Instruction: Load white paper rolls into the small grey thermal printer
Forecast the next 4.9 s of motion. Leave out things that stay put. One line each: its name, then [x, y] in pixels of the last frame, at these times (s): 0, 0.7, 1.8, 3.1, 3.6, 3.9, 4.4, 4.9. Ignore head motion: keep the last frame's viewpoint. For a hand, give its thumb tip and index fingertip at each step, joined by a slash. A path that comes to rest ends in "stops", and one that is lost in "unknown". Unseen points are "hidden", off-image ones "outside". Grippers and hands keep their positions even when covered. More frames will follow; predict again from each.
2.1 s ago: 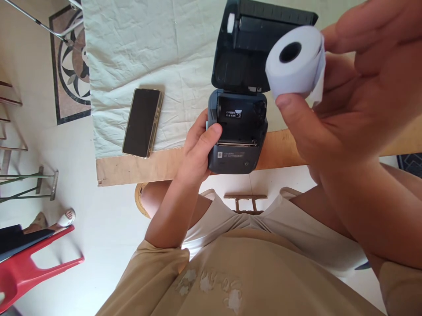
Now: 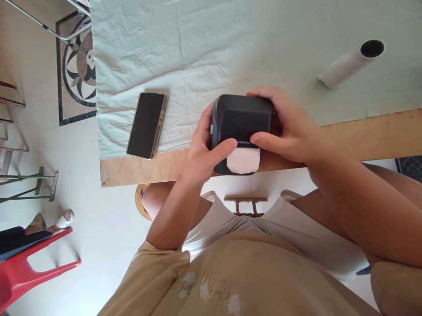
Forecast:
white paper roll with narrow core: [243, 159] [243, 158] [245, 134] [296, 91] stops
white paper roll with wide core: [351, 64] [351, 64] [351, 64] [351, 64] [379, 34] [323, 67] [246, 113] [236, 136]
left hand: [236, 139]/[227, 106] [204, 116]/[227, 110] [220, 126]/[236, 104] [213, 122]/[226, 106] [212, 120]/[229, 107] [212, 119]/[228, 109] [211, 119]/[228, 108] [215, 137]/[227, 106]
right hand: [244, 142]/[238, 100] [250, 140]/[242, 95] [254, 135]/[252, 127] unknown

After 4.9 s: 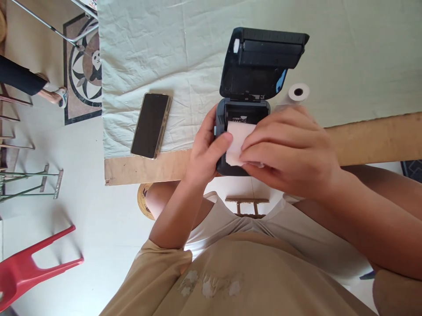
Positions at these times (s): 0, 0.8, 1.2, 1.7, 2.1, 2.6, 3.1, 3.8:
white paper roll with wide core: [240, 138] [246, 154] [245, 164] [241, 167] [242, 166] [248, 166] [240, 161] [247, 131]
left hand: [219, 138]/[231, 108] [234, 158]/[225, 112] [222, 147]/[225, 106] [228, 143]/[232, 111] [225, 145]/[231, 113] [217, 136]/[233, 106] [195, 118]/[223, 114] [200, 119]/[230, 111]
right hand: [240, 151]/[250, 161] [264, 135]/[243, 118] [249, 149]/[244, 91] [252, 152]/[243, 100] [248, 150]/[244, 98] [249, 152]/[247, 98] [240, 151]/[240, 107] [284, 98]/[275, 103]

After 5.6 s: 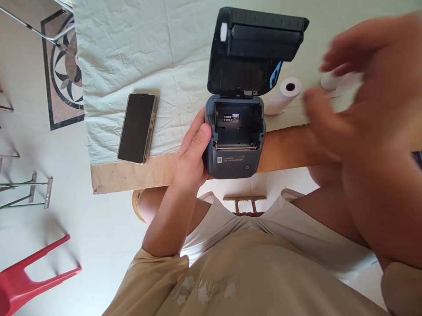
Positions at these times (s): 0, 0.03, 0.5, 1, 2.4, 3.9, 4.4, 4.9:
white paper roll with narrow core: [283, 96] [283, 96] [289, 81] [263, 121] [241, 164] [240, 165] [242, 166] [232, 159]
left hand: [196, 115]/[223, 109] [196, 115]/[223, 108] [199, 119]/[224, 108] [201, 123]/[224, 112] [231, 159]/[222, 113] [227, 141]/[226, 110] [204, 122]/[222, 92] [199, 108]/[218, 124]
right hand: [282, 108]/[292, 68] [282, 108]/[292, 68] [271, 99]/[289, 46] [246, 129]/[250, 128] [269, 120]/[244, 94] [247, 151]/[237, 102] [247, 150]/[240, 93] [240, 154]/[235, 97]

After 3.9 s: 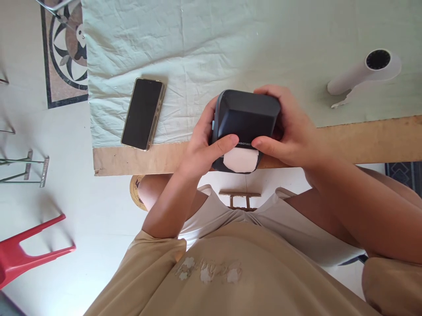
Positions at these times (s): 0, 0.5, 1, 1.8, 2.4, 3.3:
small grey thermal printer: [245, 129] [246, 126] [239, 126] [238, 126] [235, 128] [232, 125]
white paper roll with narrow core: [241, 159] [243, 160] [234, 153] [242, 123] [257, 116] [301, 85]
left hand: [232, 135]/[233, 105] [214, 114]/[232, 86] [208, 100]/[223, 117] [212, 100]/[225, 101] [211, 105]/[222, 104] [203, 101]/[221, 103]
right hand: [249, 146]/[244, 98] [250, 145]/[249, 90] [242, 148]/[244, 93] [282, 97]/[272, 67] [267, 128]/[255, 94] [397, 46]/outside

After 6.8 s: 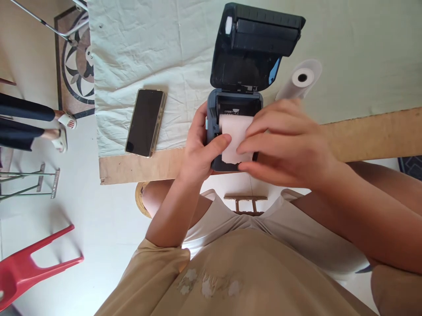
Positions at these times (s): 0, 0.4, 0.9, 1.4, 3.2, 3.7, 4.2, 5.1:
white paper roll with narrow core: [297, 84] [297, 84] [297, 84] [297, 84] [297, 84] [297, 84] [297, 84] [318, 65]
white paper roll with wide core: [236, 132] [239, 133] [241, 158] [240, 156] [247, 125] [312, 88] [371, 55] [371, 55]
left hand: [225, 131]/[219, 107] [228, 133]/[223, 106] [226, 142]/[223, 107] [223, 120]/[225, 109] [214, 122]/[230, 105] [213, 118]/[230, 104] [215, 117]/[230, 107] [211, 127]/[231, 105]
right hand: [239, 152]/[245, 152] [282, 96]/[293, 14] [243, 134]/[237, 93] [239, 135]/[238, 94] [254, 138]/[253, 112] unknown

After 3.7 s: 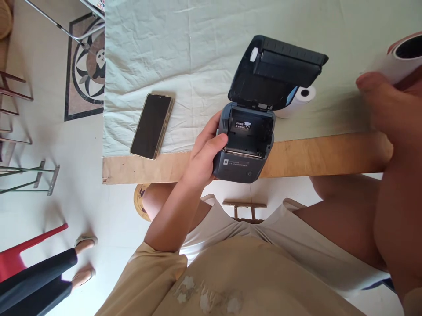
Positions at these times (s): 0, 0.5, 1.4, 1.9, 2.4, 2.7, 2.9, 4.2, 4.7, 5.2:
white paper roll with narrow core: [297, 100] [297, 100] [320, 82] [329, 84] [286, 111] [240, 139] [239, 148] [241, 168] [241, 172] [238, 172]
white paper roll with wide core: [315, 105] [370, 77] stops
left hand: [220, 126]/[236, 112] [222, 124]/[236, 115] [217, 134]/[236, 114] [220, 134]/[236, 113] [217, 133]/[237, 112] [221, 135]/[237, 112] [229, 135]/[238, 115] [248, 159]/[231, 109] [238, 142]/[231, 109] [206, 124]/[230, 108]

